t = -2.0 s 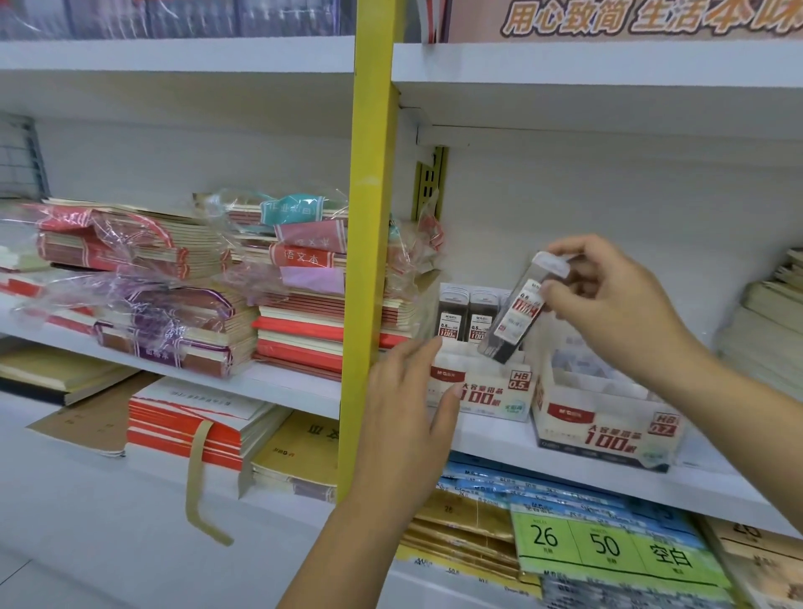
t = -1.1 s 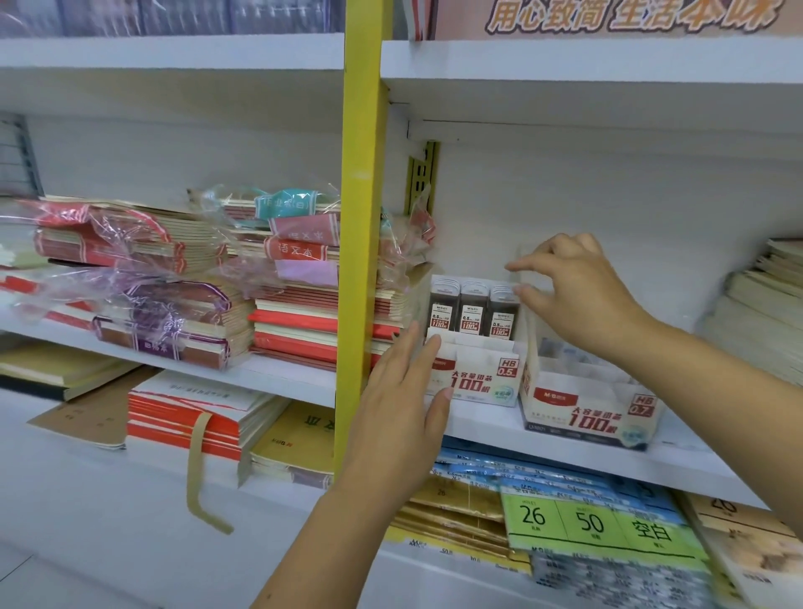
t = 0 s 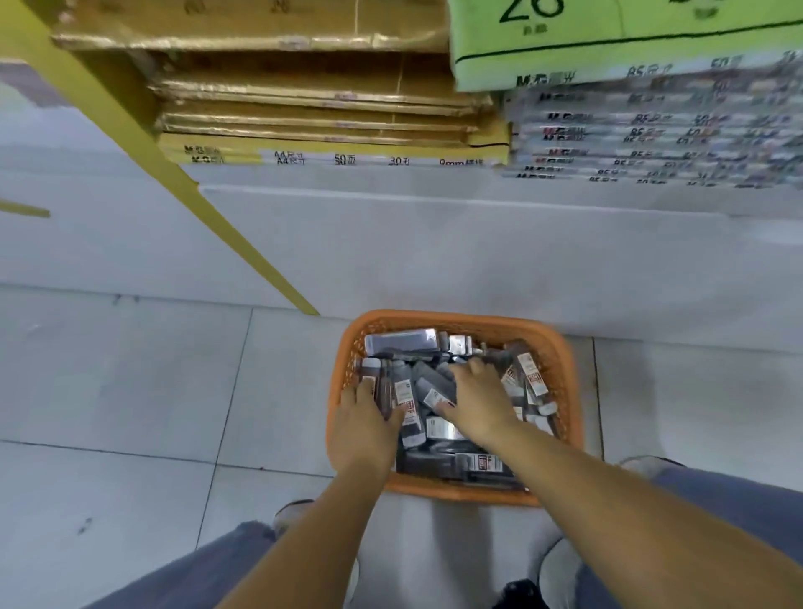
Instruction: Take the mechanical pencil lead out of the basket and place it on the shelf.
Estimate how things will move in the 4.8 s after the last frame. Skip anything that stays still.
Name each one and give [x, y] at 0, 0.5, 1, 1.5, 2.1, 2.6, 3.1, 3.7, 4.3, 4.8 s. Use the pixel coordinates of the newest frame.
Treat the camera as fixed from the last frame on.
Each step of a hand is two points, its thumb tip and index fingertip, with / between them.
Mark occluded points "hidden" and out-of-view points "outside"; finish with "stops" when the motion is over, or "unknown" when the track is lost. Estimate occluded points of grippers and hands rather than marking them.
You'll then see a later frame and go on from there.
pencil lead case: hidden hidden [446, 389] [482, 359] outside hidden hidden hidden hidden hidden
pencil lead case: hidden hidden [396, 394] [378, 392] [443, 108] outside hidden hidden hidden hidden
left hand: [401, 401]/[372, 380] [409, 397]/[369, 377] [393, 392]/[393, 394] [395, 373]/[401, 375] [706, 52]/outside unknown
right hand: [432, 401]/[444, 363] [440, 402]/[446, 391] [454, 407]/[450, 397] [451, 354]/[461, 321] unknown

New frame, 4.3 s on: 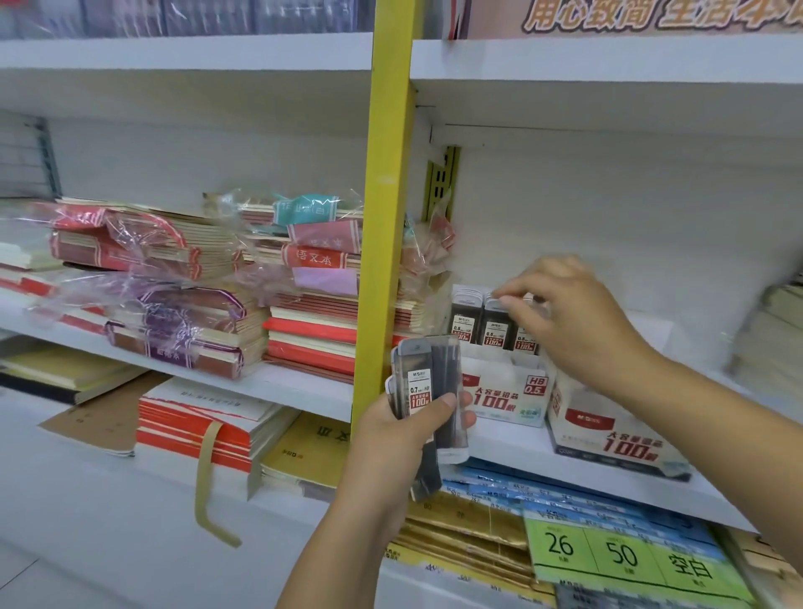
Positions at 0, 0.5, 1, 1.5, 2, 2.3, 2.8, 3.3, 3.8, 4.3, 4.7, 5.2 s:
pencil lead case: [449, 399] [491, 401] [492, 428] [489, 291] [464, 329] stops
pencil lead case: [418, 396] [420, 418] [406, 404] [398, 392] [415, 406] [437, 413] [562, 309] [580, 335] [580, 345] [595, 360] hidden hidden
pencil lead case: hidden hidden hidden hidden [390, 405] [409, 410] [426, 433] [485, 403] [508, 411] [601, 318] [591, 336] [578, 347]
pencil lead case: [412, 433] [420, 462] [392, 441] [389, 432] [383, 435] [399, 447] [410, 457] [472, 439] [481, 435] [493, 450] [487, 433] [502, 427]
left hand: [449, 398]/[446, 381] [465, 422]/[462, 399] [444, 407]/[427, 395] [416, 400]/[419, 388] [422, 396]/[425, 378] [446, 404]/[449, 387] [436, 399]/[451, 395] [503, 418]/[503, 413] [516, 402]/[523, 387] [507, 394]/[513, 395] [507, 391]/[519, 399] [518, 408]/[522, 385]
right hand: [498, 299]/[486, 291] [508, 364]/[506, 355] [490, 430]/[478, 390] [486, 275]/[495, 242] [465, 299]/[463, 282] [441, 362]/[428, 339] [581, 282]/[592, 261] [580, 313]/[579, 295] [578, 308]/[562, 295] [631, 287]/[647, 259] [596, 312]/[592, 289] [579, 315]/[569, 298]

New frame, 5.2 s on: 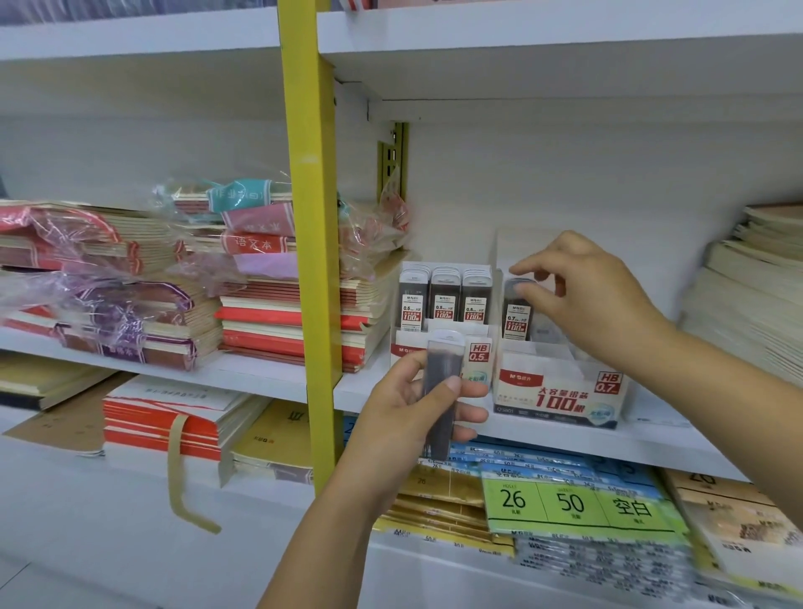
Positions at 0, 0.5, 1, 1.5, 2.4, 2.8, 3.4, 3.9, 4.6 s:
pencil lead case: [442, 393] [479, 363] [488, 362] [417, 290] hidden hidden hidden hidden [415, 301]
pencil lead case: hidden hidden hidden hidden hidden hidden outside outside [549, 555]
pencil lead case: hidden hidden hidden hidden hidden outside outside outside [469, 546]
left hand: [455, 374]/[460, 352] [451, 374]/[482, 375] [486, 392]/[483, 369] [418, 381]/[390, 321] outside outside outside outside [518, 578]/[510, 537]
right hand: [514, 281]/[507, 266] [504, 332]/[492, 326] [514, 332]/[513, 311] [422, 265]/[411, 251] outside outside outside outside [545, 535]/[526, 499]

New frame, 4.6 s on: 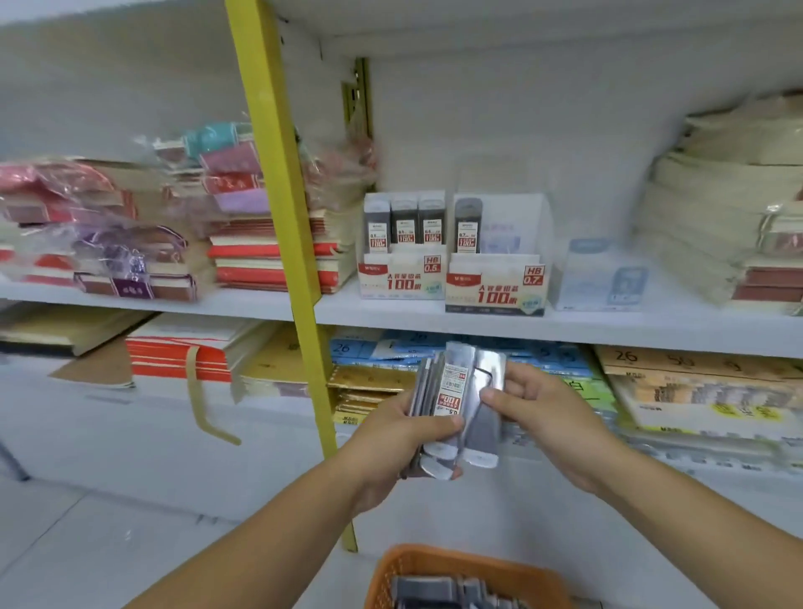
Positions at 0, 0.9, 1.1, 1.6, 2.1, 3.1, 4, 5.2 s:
pencil lead case: [484, 408] [452, 383] [445, 353] [439, 228] [373, 219] [360, 220] hidden hidden
pencil lead case: [452, 396] [398, 344] [378, 341] [355, 287] [332, 278] [370, 300] [371, 225] [352, 219]
pencil lead case: hidden hidden hidden hidden hidden [324, 290] [331, 297] [376, 306]
pencil lead case: [424, 408] [368, 353] [350, 345] [329, 293] [305, 287] [295, 288] [299, 293] [305, 289]
left hand: [459, 424]/[457, 401] [410, 355]/[399, 339] [392, 345]/[377, 329] [375, 291]/[361, 279] [350, 284]/[333, 270] [343, 288]/[331, 270] [332, 291]/[333, 281] [343, 290]/[335, 282]
right hand: [480, 393]/[467, 370] [441, 392]/[437, 358] [474, 367]/[455, 333] [475, 209]/[474, 198] [367, 193]/[366, 183] [382, 307]/[384, 289] [370, 215]/[369, 201] [371, 297]/[359, 273]

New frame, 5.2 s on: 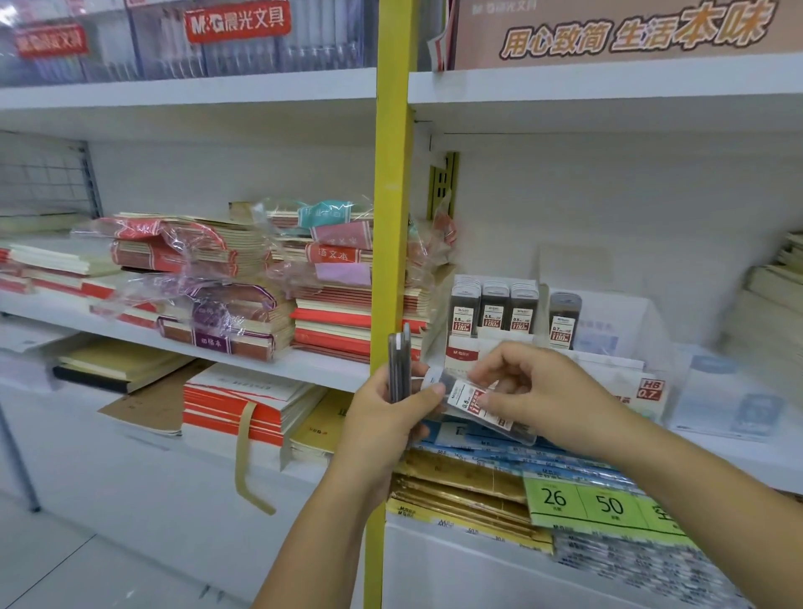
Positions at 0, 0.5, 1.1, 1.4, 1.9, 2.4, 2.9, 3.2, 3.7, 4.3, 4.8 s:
pencil lead case: [479, 406] [469, 296] [466, 314] [466, 314] [466, 314] [466, 314] [466, 314] [466, 314] [466, 314] hidden hidden
pencil lead case: hidden hidden [426, 387] [473, 402] [496, 391] [566, 302] [565, 321] [563, 322] stops
pencil lead case: hidden hidden hidden hidden hidden [449, 391] [486, 387] [499, 388] [530, 354] [495, 309] [496, 310]
pencil lead case: [399, 374] [388, 372] [408, 391] [437, 411] [436, 416] [436, 394] [470, 381] [480, 381] [478, 377] [430, 375] [450, 374]
left hand: [441, 381]/[430, 369] [418, 367]/[412, 369] [454, 393]/[440, 373] [477, 412]/[468, 395] [483, 431]/[471, 397] [480, 390]/[464, 375] [498, 381]/[499, 359] [507, 385]/[510, 368] [507, 382]/[507, 374] [466, 376]/[449, 373] [491, 390]/[466, 374]
right hand: [474, 395]/[467, 368] [468, 288]/[464, 259] [453, 333]/[443, 320] [488, 358]/[476, 336] [510, 369]/[509, 339] [585, 278]/[598, 251] [569, 304]/[562, 289] [568, 300]/[556, 284] [543, 330]/[544, 307] [497, 294]/[495, 269] [465, 327]/[458, 322]

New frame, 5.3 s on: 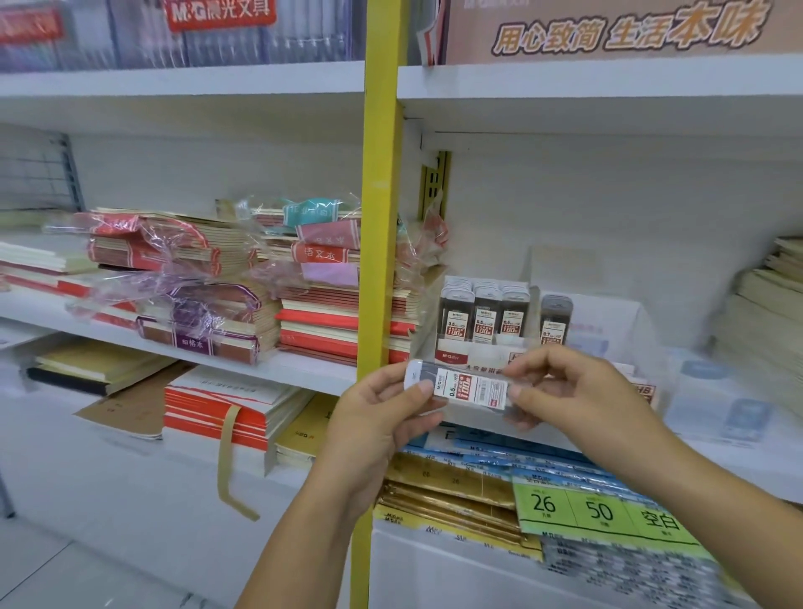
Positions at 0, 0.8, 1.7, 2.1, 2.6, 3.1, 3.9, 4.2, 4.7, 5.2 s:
pencil lead case: [462, 387] [501, 287] [485, 315] stops
bunch of pencil lead cases: hidden hidden hidden outside outside outside outside outside outside [515, 507]
bunch of pencil lead cases: hidden hidden hidden hidden outside outside outside outside [559, 596] [558, 479]
left hand: [430, 385]/[429, 365] [458, 377]/[444, 322] [448, 501]/[459, 463] outside outside outside outside outside outside/[539, 595] [532, 487]/[520, 460]
right hand: [507, 391]/[502, 377] [506, 271]/[514, 246] [536, 427]/[518, 418] outside outside outside outside outside outside [563, 520]/[572, 494]

